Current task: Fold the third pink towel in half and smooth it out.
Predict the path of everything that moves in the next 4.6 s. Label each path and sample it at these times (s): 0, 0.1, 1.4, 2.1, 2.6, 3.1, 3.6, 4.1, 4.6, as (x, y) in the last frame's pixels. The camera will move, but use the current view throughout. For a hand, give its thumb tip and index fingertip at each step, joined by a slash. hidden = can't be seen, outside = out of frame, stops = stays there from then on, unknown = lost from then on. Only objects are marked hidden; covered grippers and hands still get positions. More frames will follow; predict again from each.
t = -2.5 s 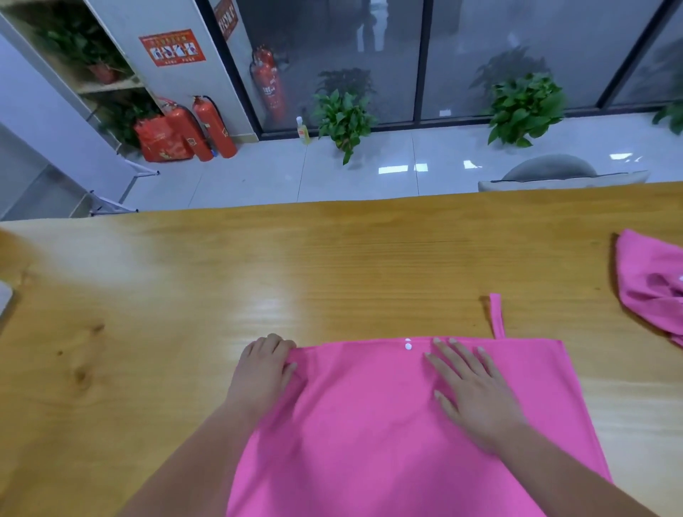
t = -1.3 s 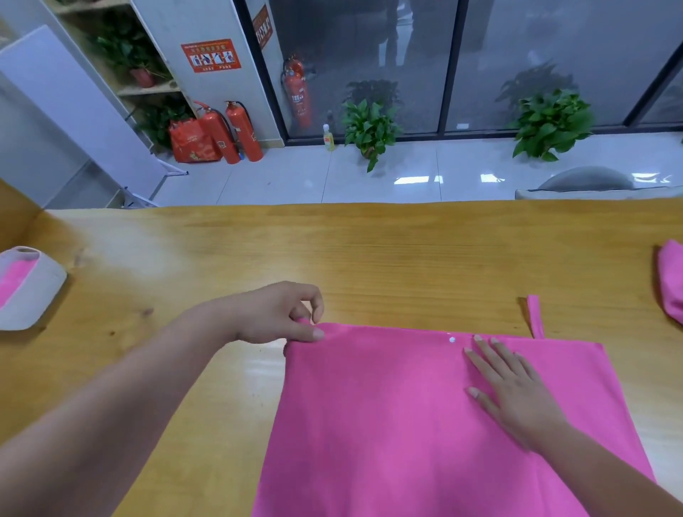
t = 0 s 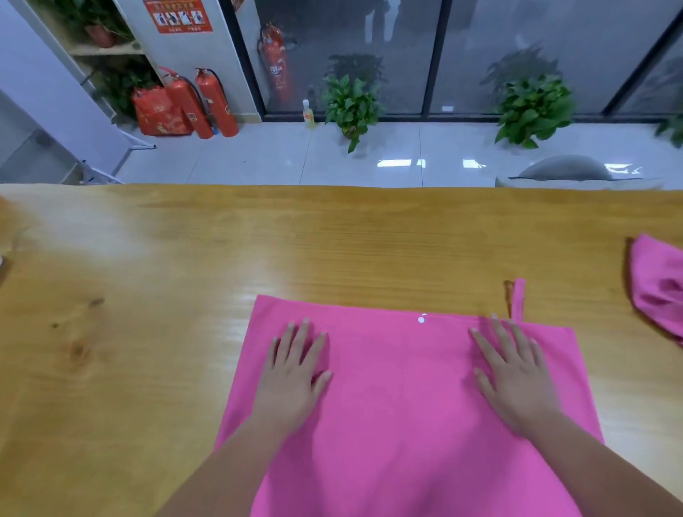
pink towel with hanging loop: (411, 437) (407, 437) (416, 404) (415, 379) (410, 337) (406, 351) (404, 366) (411, 368) (424, 394)
left hand: (323, 370)/(319, 336) (317, 379)/(307, 342) (344, 365)/(331, 328) (342, 375)/(328, 337) (352, 303)/(335, 273) (333, 393)/(319, 354) (303, 439)/(292, 393) (331, 468)/(317, 416) outside/(315, 498)
right hand: (476, 372)/(476, 331) (472, 375)/(477, 336) (447, 370)/(459, 334) (450, 383)/(462, 345) (440, 304)/(455, 276) (443, 381)/(467, 351) (533, 461)/(564, 430) (472, 486)/(498, 441) outside/(486, 509)

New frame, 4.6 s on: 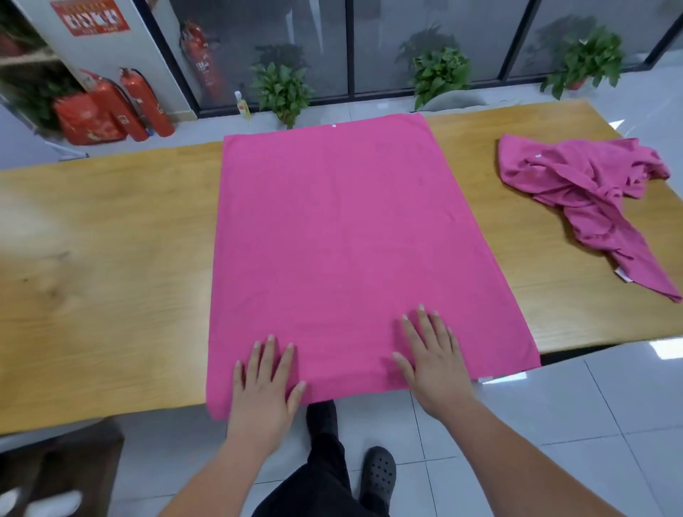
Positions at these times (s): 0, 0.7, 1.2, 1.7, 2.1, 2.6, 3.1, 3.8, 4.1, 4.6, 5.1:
pink towel with hanging loop: (352, 247) (352, 250) (319, 247) (302, 239) (305, 236) (303, 237) (305, 236) (253, 247) (255, 241) (283, 232) (343, 218)
left hand: (299, 381)/(285, 346) (215, 370)/(213, 343) (204, 316)/(212, 283) (212, 254)/(220, 228) (220, 253)/(223, 221) (220, 246)/(220, 221) (234, 218)/(237, 201) (164, 212)/(174, 206) (187, 184)/(190, 168) (261, 150)/(258, 127) (360, 141)/(344, 121)
right hand: (398, 351)/(408, 316) (321, 349)/(328, 314) (212, 354)/(228, 323) (203, 315)/(222, 284) (205, 314)/(230, 281) (215, 330)/(221, 291) (233, 305)/(236, 287) (135, 299)/(168, 288) (185, 271)/(208, 253) (280, 256)/(299, 232) (382, 246)/(388, 224)

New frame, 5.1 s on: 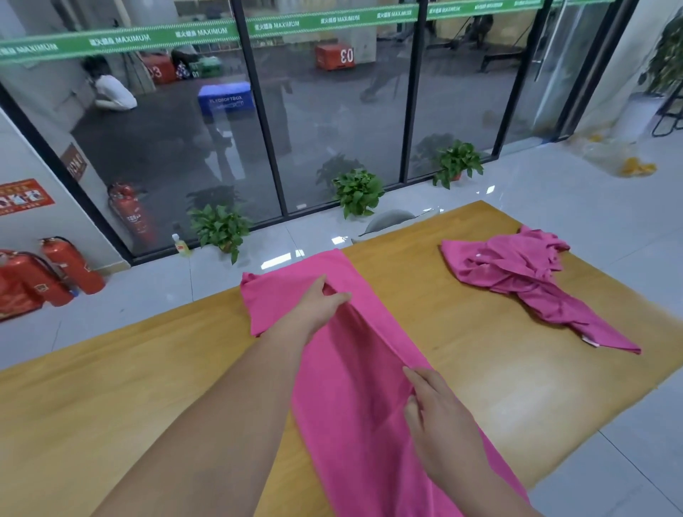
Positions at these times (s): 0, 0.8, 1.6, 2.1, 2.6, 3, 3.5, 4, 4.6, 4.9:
pink towel with hanging loop: (357, 373) (356, 384) (380, 400) (396, 415) (393, 418) (394, 415) (399, 413) (406, 424) (418, 439) (419, 452)
left hand: (351, 294)/(325, 275) (394, 438)/(391, 435) outside/(403, 498) outside outside outside outside outside outside outside
right hand: (412, 398)/(405, 369) (464, 446)/(454, 423) (504, 451)/(488, 448) (530, 490)/(521, 489) (526, 501)/(530, 508) (533, 506)/(535, 497) (537, 492)/(516, 471) (538, 504)/(518, 485) outside/(539, 509) outside

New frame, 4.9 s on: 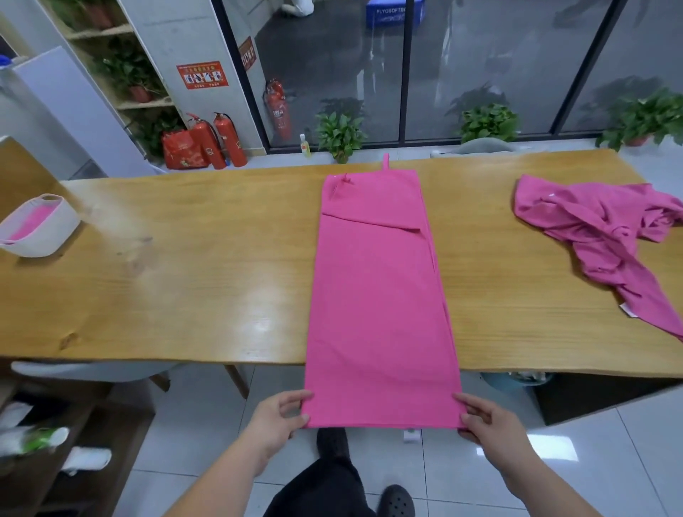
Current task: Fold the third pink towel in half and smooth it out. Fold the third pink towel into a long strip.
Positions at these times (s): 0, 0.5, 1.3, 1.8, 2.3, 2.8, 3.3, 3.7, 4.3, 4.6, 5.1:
pink towel with hanging loop: (379, 298) (376, 284) (373, 289) (369, 294) (370, 283) (376, 265) (376, 267) (377, 267) (375, 231) (377, 236) (378, 257)
left hand: (305, 420)/(312, 396) (337, 350)/(336, 317) (345, 329)/(339, 305) (337, 313)/(333, 294) (330, 293)/(329, 277) (347, 264)/(345, 244) (336, 238)/(328, 227) (328, 216)/(323, 219) (317, 182)/(318, 192) (321, 185)/(320, 191) (326, 201)/(325, 204)
right hand: (468, 423)/(456, 401) (406, 354)/(409, 319) (390, 328)/(397, 318) (369, 313)/(375, 293) (394, 248)/(397, 237) (416, 227)/(410, 210) (424, 225)/(423, 215) (418, 216)/(422, 218) (426, 175)/(428, 179) (426, 179)/(429, 182) (425, 202)/(430, 204)

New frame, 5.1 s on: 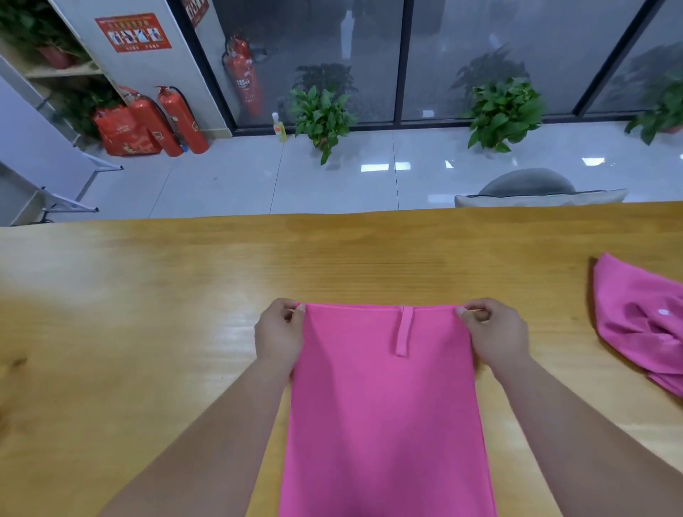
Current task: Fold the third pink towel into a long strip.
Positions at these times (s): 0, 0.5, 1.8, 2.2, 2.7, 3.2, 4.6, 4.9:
pink towel with hanging loop: (386, 421) (385, 423) (383, 433) (387, 418) (388, 388) (389, 388) (396, 465) (400, 484)
left hand: (301, 306)/(298, 308) (357, 370)/(345, 335) (366, 396)/(355, 352) (345, 391)/(336, 347) (349, 461)/(335, 407) (367, 451)/(355, 398) outside outside
right hand: (459, 310)/(466, 311) (415, 324)/(430, 288) (377, 399)/(382, 356) (408, 388)/(418, 347) (417, 457)/(430, 406) (390, 441)/(400, 393) outside outside

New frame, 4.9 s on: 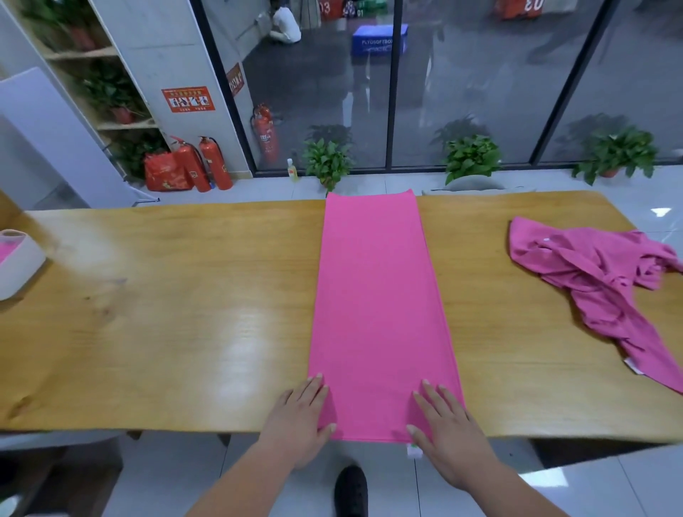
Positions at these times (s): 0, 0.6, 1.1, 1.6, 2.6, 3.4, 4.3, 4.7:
pink towel with hanging loop: (379, 307) (374, 315) (367, 294) (369, 288) (371, 280) (360, 275) (387, 296) (384, 307)
left hand: (336, 420)/(325, 379) (329, 387)/(328, 360) (310, 338)/(323, 323) (326, 281)/(331, 256) (332, 261)/(330, 249) (336, 237)/(331, 239) (368, 378)/(381, 350) (361, 440)/(376, 400)
right hand: (409, 423)/(417, 387) (388, 391)/(397, 364) (332, 360)/(344, 348) (304, 337)/(331, 318) (327, 351)/(327, 328) (327, 318)/(339, 301) (420, 384)/(416, 353) (437, 433)/(426, 410)

